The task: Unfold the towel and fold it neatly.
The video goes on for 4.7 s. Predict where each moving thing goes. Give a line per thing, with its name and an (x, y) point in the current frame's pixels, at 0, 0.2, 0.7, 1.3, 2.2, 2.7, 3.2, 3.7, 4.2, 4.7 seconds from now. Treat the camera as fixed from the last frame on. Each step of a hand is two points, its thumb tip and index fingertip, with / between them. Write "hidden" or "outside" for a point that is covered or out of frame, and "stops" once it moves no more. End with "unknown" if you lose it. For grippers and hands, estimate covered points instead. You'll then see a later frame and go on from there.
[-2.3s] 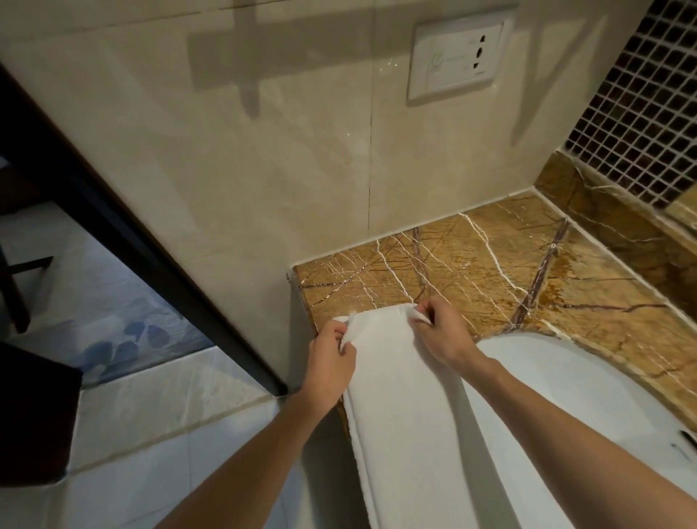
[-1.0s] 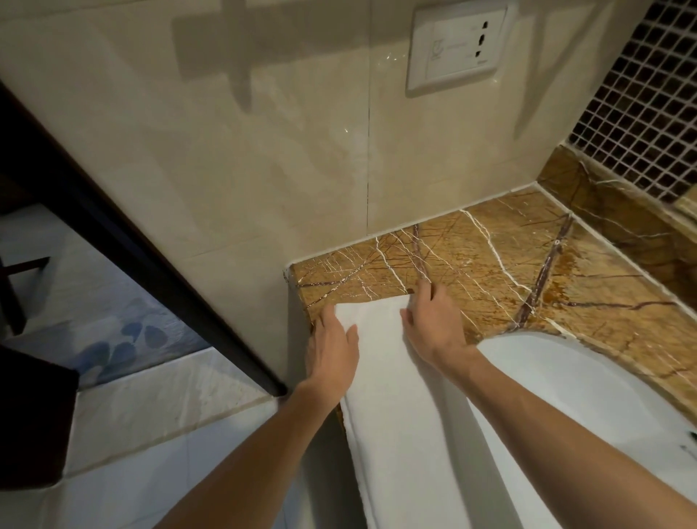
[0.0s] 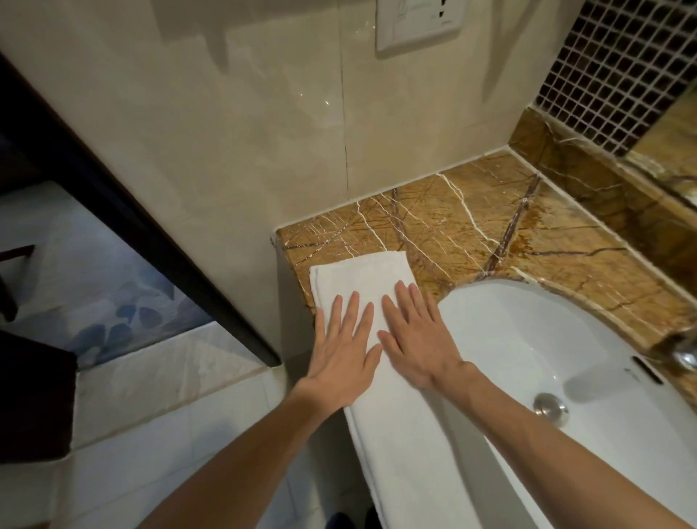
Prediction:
left hand: (382, 338)/(370, 298) (390, 357)/(376, 314) (428, 453)/(422, 394) outside outside outside outside outside outside outside
right hand: (382, 327)/(386, 292) (389, 341)/(392, 306) (461, 452)/(456, 400) outside outside outside outside outside outside outside

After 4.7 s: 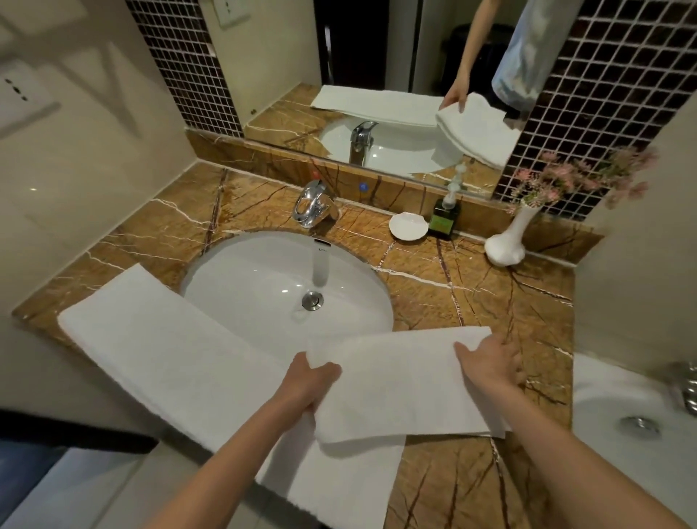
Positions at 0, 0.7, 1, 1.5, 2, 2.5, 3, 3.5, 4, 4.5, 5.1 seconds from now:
white towel: (405, 384) (438, 386) (479, 400) (503, 386) (554, 364) (584, 367) (553, 372) (533, 379) (476, 364) (241, 336) outside
left hand: (335, 376)/(342, 376) (430, 345)/(425, 290) (518, 324)/(506, 324) (527, 245)/(516, 269) (484, 137)/(502, 123) (515, 164)/(497, 179) (522, 165)/(512, 201) (496, 197)/(482, 196) (460, 206)/(452, 195) (172, 206)/(160, 212) outside
right hand: (456, 344)/(496, 341) (466, 327)/(464, 326) (499, 325)/(506, 332) (567, 329)/(560, 343) (600, 177)/(597, 179) (623, 205)/(658, 165) (587, 249)/(606, 244) (594, 242)/(609, 245) (558, 172)/(554, 167) (267, 142)/(255, 138) outside

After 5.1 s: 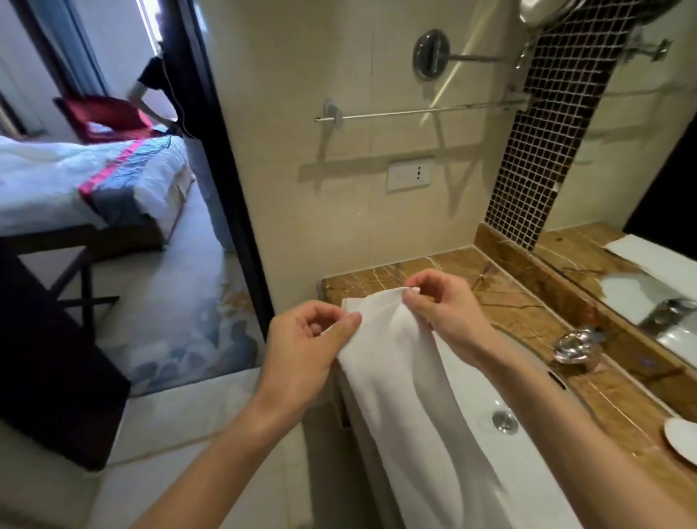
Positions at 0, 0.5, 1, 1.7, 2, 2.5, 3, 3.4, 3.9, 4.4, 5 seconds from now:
white towel: (419, 425) (382, 383) (378, 332) (383, 339) (385, 342) (380, 346) (382, 358) (381, 356) (394, 375) (419, 394) (426, 409)
left hand: (358, 313)/(356, 319) (320, 290)/(317, 286) (340, 277)/(346, 273) (355, 294)/(355, 295) (361, 295)/(355, 300) (355, 305)/(348, 303) (365, 310)/(358, 311) (369, 302)/(364, 297) (377, 340)/(373, 332) (412, 395)/(404, 397) (437, 414)/(439, 414)
right hand: (402, 294)/(403, 295) (380, 276)/(376, 273) (388, 259)/(389, 254) (397, 284)/(395, 282) (399, 289)/(396, 286) (390, 292)/(387, 292) (379, 311)/(386, 307) (376, 310)/(382, 298) (406, 352)/(405, 360) (448, 429)/(453, 413) (439, 408)/(431, 408)

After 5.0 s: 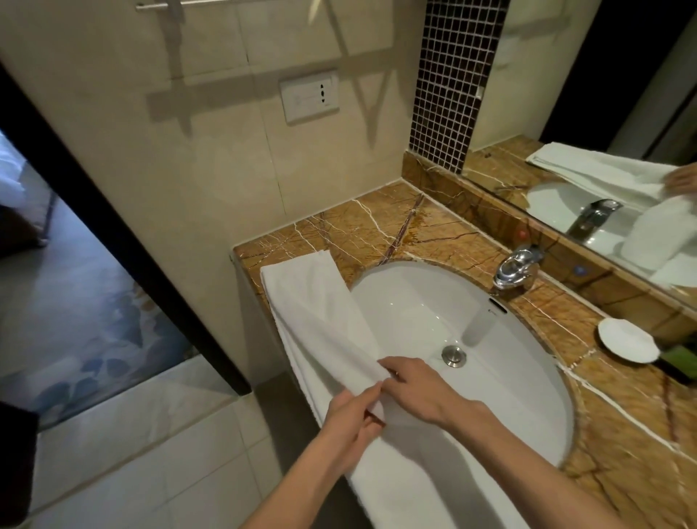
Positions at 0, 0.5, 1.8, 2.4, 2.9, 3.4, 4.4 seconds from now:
white towel: (370, 382) (391, 374) (365, 436) (383, 467) (398, 472) (397, 471) (392, 455)
left hand: (383, 385)/(387, 381) (373, 359)/(391, 355) (392, 499)/(406, 471) (404, 522)/(431, 515) outside outside (382, 498)/(356, 469)
right hand: (385, 379)/(376, 379) (423, 362)/(407, 372) (408, 414)/(410, 444) (449, 508)/(433, 512) outside/(508, 505) outside (443, 473)/(443, 442)

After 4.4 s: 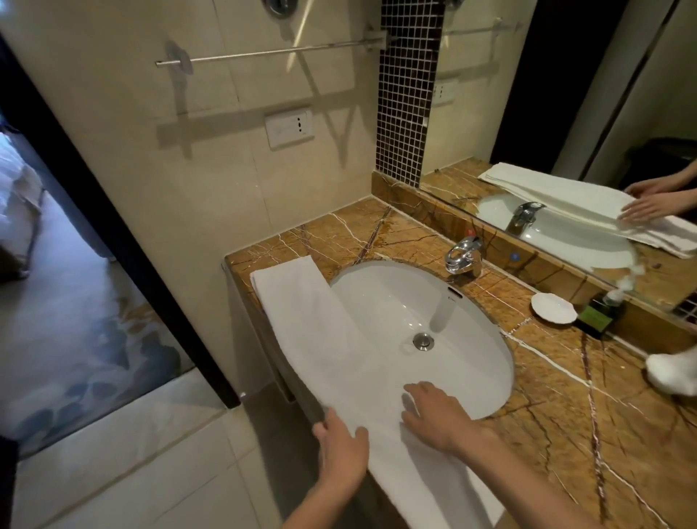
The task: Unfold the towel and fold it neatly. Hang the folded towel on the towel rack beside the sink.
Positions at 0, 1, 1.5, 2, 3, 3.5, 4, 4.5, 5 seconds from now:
white towel: (365, 398) (336, 360) (324, 342) (324, 339) (318, 336) (322, 333) (321, 290) (271, 193) (188, 48)
left hand: (357, 427)/(336, 413) (326, 347)/(313, 322) (317, 327)/(303, 310) (312, 326)/(299, 306) (298, 344)/(282, 334) (299, 335)/(305, 340) (299, 290)/(301, 279) (236, 172)/(246, 164) outside
right hand: (405, 407)/(406, 388) (346, 345)/(355, 340) (339, 332)/(340, 335) (348, 325)/(353, 332) (343, 328)/(351, 328) (340, 323)/(344, 329) (337, 271)/(339, 285) (306, 147)/(300, 163) outside

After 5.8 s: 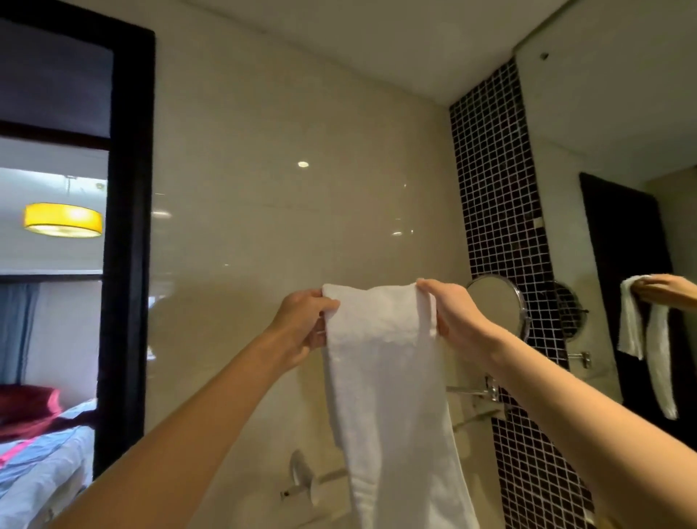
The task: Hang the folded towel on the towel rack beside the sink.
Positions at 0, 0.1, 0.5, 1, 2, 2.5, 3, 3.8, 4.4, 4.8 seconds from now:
white towel: (392, 398) (388, 390) (375, 434) (373, 498) (354, 524) outside outside outside outside outside
left hand: (337, 308)/(349, 297) (336, 307)/(346, 294) (335, 370)/(340, 362) (343, 441)/(343, 437) (349, 463)/(342, 468) (353, 459)/(347, 464) (369, 514)/(382, 508) outside outside outside
right hand: (408, 280)/(407, 304) (405, 278)/(395, 292) (390, 346)/(383, 356) (404, 419)/(401, 423) (390, 442)/(386, 446) (368, 455)/(366, 449) (408, 523)/(412, 500) outside outside outside

